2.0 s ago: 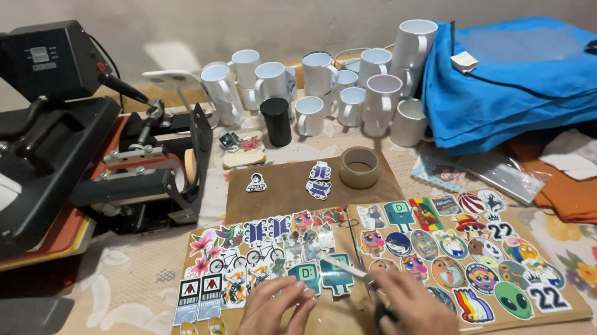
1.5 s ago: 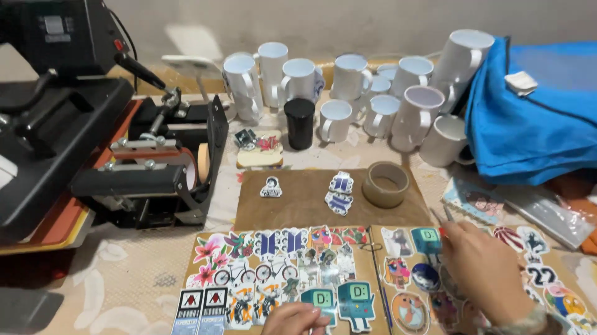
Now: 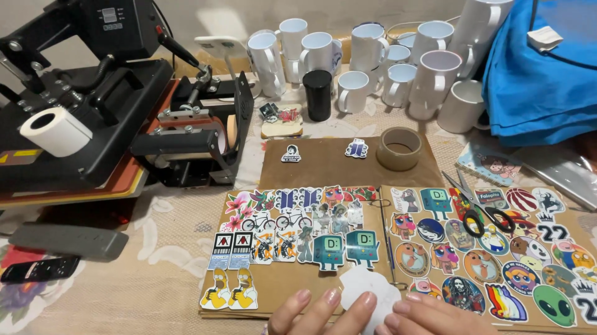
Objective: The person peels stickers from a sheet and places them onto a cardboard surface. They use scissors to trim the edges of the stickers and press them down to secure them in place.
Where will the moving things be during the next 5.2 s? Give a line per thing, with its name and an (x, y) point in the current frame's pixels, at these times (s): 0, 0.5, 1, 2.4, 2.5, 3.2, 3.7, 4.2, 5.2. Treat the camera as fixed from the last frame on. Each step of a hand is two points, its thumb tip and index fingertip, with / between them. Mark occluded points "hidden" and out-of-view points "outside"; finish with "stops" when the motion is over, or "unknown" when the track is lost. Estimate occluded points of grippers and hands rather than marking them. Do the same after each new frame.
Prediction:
purple BTS logo sticker: (368, 293) (359, 286) (316, 283) (259, 286) (261, 284) stops
purple BTS logo sticker: (356, 148) (356, 148) (356, 148) (356, 148) (356, 148) (352, 151) (350, 150) (357, 228) (358, 234)
right hand: outside/(387, 318) (383, 328)/(376, 314) (335, 277)/(330, 251) (272, 279)/(263, 253) (271, 287)/(265, 251) (356, 167)/(348, 160) (352, 148)/(352, 158) (369, 223)/(350, 225) (364, 229)/(348, 236)

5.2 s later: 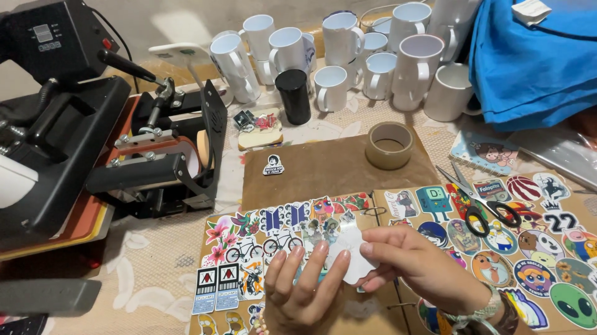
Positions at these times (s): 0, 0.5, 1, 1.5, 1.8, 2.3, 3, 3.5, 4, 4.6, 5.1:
black-handled scissors: (479, 203) (479, 203) (479, 203) (479, 203) (479, 203) (479, 203) (479, 203) (479, 203) (461, 196) (458, 188) (458, 186)
purple BTS logo sticker: (352, 253) (347, 254) (325, 239) (295, 310) (296, 320) (293, 321) (295, 316) (299, 320) stops
left hand: (341, 279)/(346, 255) (326, 276)/(323, 262) (318, 255)/(317, 260) (226, 319)/(231, 306) outside outside outside/(297, 322) outside/(296, 313) outside/(314, 287) (312, 314)/(315, 287) (302, 327)/(318, 302)
right hand: (358, 251)/(341, 258) (357, 248)/(340, 255) (363, 230)/(349, 227) (310, 296)/(304, 294) (304, 311)/(296, 272) (302, 314)/(295, 271) (300, 314)/(292, 276) (307, 334)/(299, 281) (448, 239)/(462, 201) (455, 222)/(453, 200) (467, 198)/(468, 195)

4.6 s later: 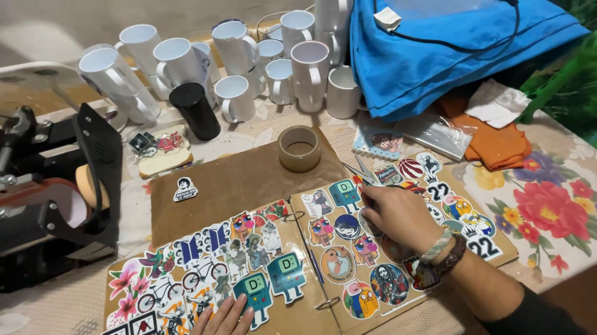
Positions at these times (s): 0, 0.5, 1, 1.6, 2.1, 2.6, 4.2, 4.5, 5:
black-handled scissors: (366, 177) (365, 177) (363, 171) (331, 140) (324, 142) (326, 140) (333, 153) stops
left hand: outside/(253, 307) outside/(253, 325) outside/(255, 329) outside/(259, 333) outside outside (85, 285)/(13, 290) (68, 294)/(47, 286) outside/(205, 320)
right hand: (367, 209)/(363, 190) (374, 185)/(374, 182) (366, 183)/(371, 180) (337, 146)/(341, 145) (330, 146)/(334, 142) (334, 143)/(327, 130) (391, 146)/(388, 135) (381, 186)/(380, 168) outside/(259, 313)

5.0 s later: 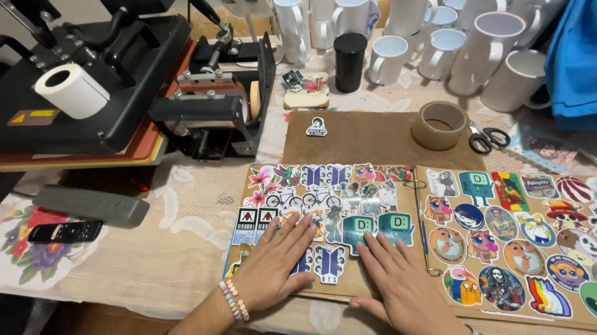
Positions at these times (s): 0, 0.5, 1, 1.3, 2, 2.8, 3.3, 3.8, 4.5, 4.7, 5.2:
left hand: (317, 278)/(316, 227) (221, 248)/(209, 228) (234, 255)/(233, 232) (216, 247)/(219, 231) (351, 250)/(359, 243) (368, 233)/(368, 213) (368, 222)/(380, 203) (366, 234)/(379, 203) (366, 254)/(379, 204) (353, 185)/(345, 128) (331, 274)/(349, 204)
right hand: (349, 303)/(357, 244) (417, 277)/(430, 234) (548, 273)/(581, 256) (585, 283)/outside (387, 243)/(390, 218) (392, 252)/(390, 211) (384, 253)/(386, 209) (378, 256)/(384, 213) (381, 257)/(382, 211) (386, 237)/(384, 207) (358, 231)/(352, 206)

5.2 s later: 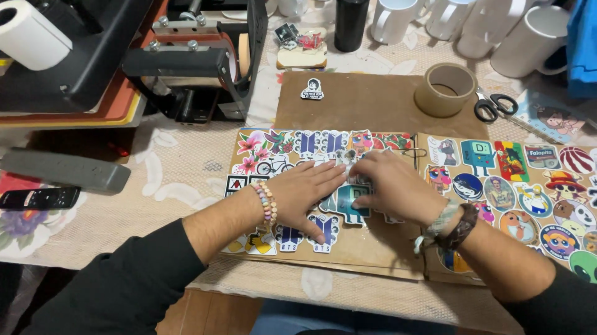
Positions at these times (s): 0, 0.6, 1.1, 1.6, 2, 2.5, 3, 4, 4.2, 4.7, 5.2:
teal BMO robot sticker: (388, 202) (388, 204) (391, 212) stops
left hand: (328, 245)/(348, 174) (365, 225)/(381, 175) (364, 224)/(379, 176) (363, 224)/(378, 176) (369, 222)/(379, 160) (323, 237)/(347, 167) (324, 235)/(346, 167) unknown
right hand: (356, 202)/(351, 176) (387, 200)/(389, 191) (389, 208)/(393, 208) (391, 209)/(395, 204) (389, 201)/(393, 183) (355, 206)/(361, 194) (356, 200)/(358, 198) (355, 212)/(360, 179) (355, 208)/(366, 169) (393, 185)/(390, 174) (388, 174)/(386, 171)

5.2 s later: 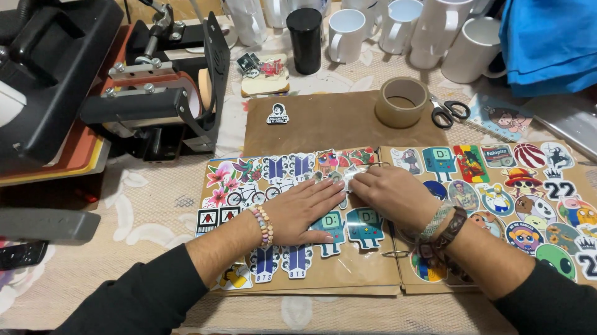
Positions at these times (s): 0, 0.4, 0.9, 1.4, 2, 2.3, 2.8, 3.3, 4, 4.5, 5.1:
left hand: (335, 241)/(347, 194) (335, 240)/(346, 194) (335, 240)/(346, 194) (334, 241)/(346, 195) (312, 234)/(313, 178) (302, 217)/(297, 167) (336, 246)/(342, 205) (335, 256)/(340, 208) (273, 263)/(281, 225) (281, 252)/(283, 204) (197, 236)/(186, 217)
right hand: (357, 189)/(356, 186) (352, 186)/(359, 185) (363, 200)/(361, 190) (352, 204)/(362, 198) (337, 208)/(328, 192) (377, 198)/(368, 171) (357, 241)/(361, 223) (354, 244)/(357, 216) (352, 246)/(354, 217) (352, 245)/(354, 215) (360, 249)/(361, 209)

